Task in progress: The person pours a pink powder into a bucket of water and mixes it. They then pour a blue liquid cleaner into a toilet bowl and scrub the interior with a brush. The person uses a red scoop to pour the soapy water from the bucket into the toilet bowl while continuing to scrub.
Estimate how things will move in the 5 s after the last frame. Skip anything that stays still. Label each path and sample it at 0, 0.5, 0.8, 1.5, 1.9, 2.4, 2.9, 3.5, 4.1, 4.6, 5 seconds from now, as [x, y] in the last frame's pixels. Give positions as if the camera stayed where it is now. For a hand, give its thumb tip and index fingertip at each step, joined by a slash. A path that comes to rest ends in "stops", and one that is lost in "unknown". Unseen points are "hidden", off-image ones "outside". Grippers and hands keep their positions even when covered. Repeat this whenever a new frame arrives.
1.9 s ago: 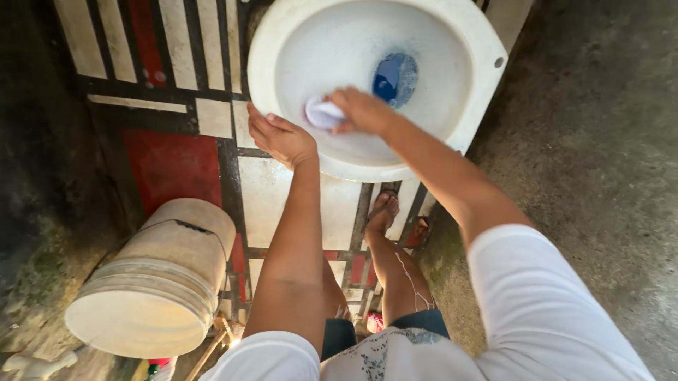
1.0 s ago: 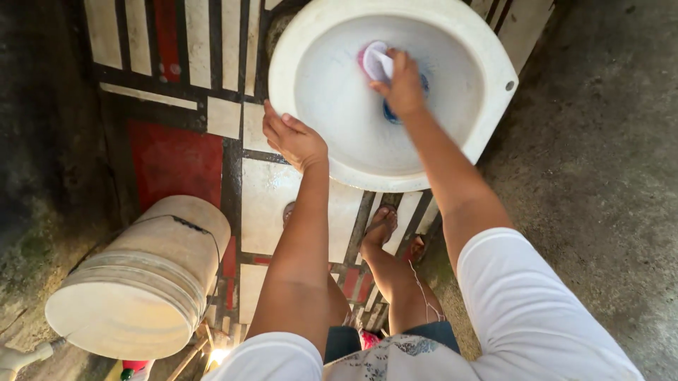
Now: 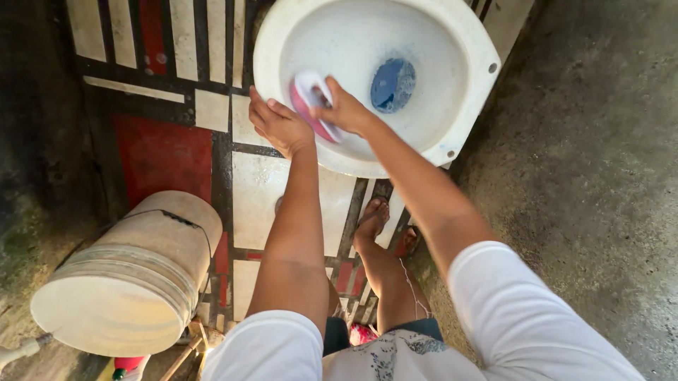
white scrub brush with pink bristles: [316, 105] [324, 114] [410, 113] [318, 146] [413, 145] [409, 162] [432, 124] [467, 94] [452, 70] [441, 50] [442, 62]
left hand: [268, 98]/[251, 86] [271, 98]/[255, 86] [266, 93]/[249, 79] [311, 172]/[299, 145] [349, 178]/[334, 147] [408, 186]/[394, 144] [409, 181]/[374, 143] [403, 169]/[340, 132] [402, 168]/[351, 118] stops
right hand: [312, 117]/[323, 84] [318, 126]/[334, 91] [403, 136]/[424, 107] [312, 163]/[331, 141] [396, 161]/[424, 144] [411, 175]/[428, 148] [434, 148]/[441, 114] [437, 95]/[436, 79] [427, 97]/[427, 86] [407, 64]/[403, 41] [405, 66]/[405, 53]

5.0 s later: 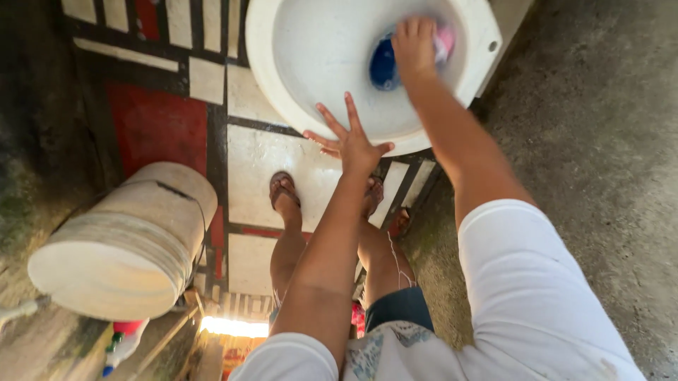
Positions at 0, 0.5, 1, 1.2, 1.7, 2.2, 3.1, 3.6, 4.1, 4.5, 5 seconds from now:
white scrub brush with pink bristles: [441, 43] [391, 115] [430, 96] [394, 110] [330, 110] [287, 81] [249, 19] outside outside outside outside
left hand: [394, 149]/[348, 96] [392, 150]/[344, 96] [396, 149]/[344, 97] [393, 147]/[343, 94] [335, 140]/[324, 109] [304, 103]/[267, 69] [264, 47]/[228, 10] outside outside outside [474, 18]/outside
right hand: [403, 48]/[403, 34] [388, 113]/[397, 94] [397, 105]/[405, 89] [392, 113]/[396, 101] [330, 128]/[348, 99] [367, 140]/[414, 149] [355, 150]/[406, 164] [350, 147]/[375, 159] [348, 138]/[373, 158] [344, 155]/[372, 177] [340, 139]/[358, 162]

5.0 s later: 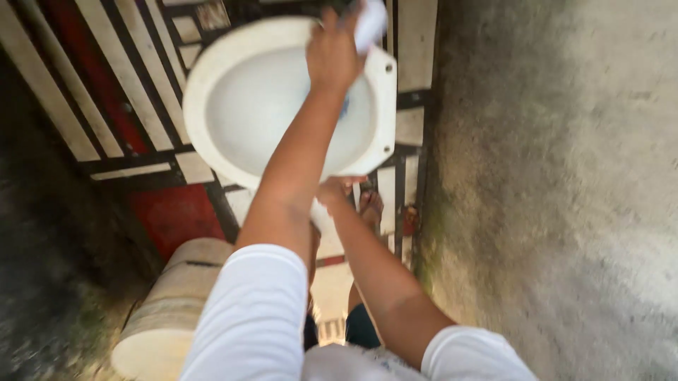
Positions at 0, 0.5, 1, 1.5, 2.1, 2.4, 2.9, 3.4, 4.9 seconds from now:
white scrub brush with pink bristles: [368, 25] [404, 61] [411, 85] [409, 123] [398, 116] [389, 101] [356, 79] [342, 77] [256, 69]
left hand: [364, 63]/[365, 26] [390, 91]/[404, 57] [391, 97]/[414, 73] [395, 137]/[416, 116] [359, 195]/[331, 159] [354, 188]/[336, 158] [356, 189]/[336, 156] [356, 190]/[334, 157] [303, 194]/[254, 152]
right hand: [309, 183]/[335, 195] [317, 174]/[356, 186] [320, 176]/[349, 184] [361, 186]/[371, 184] [382, 140]/[416, 112] [378, 123]/[406, 93] [362, 102]/[360, 66] [349, 92]/[335, 75] [266, 99]/[240, 99]

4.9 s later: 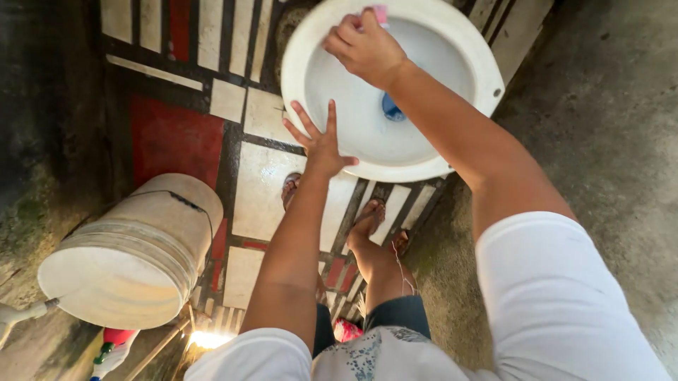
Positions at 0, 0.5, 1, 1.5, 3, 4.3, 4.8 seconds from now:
white scrub brush with pink bristles: [374, 18] [461, 76] [446, 102] hidden [373, 124] [374, 119] [377, 100]
right hand: [364, 53]/[342, 41] [436, 101]/[430, 80] [419, 131]/[420, 103] [400, 131]/[402, 119] [363, 114]/[367, 119] [368, 111]/[373, 113] [373, 89]/[378, 91]

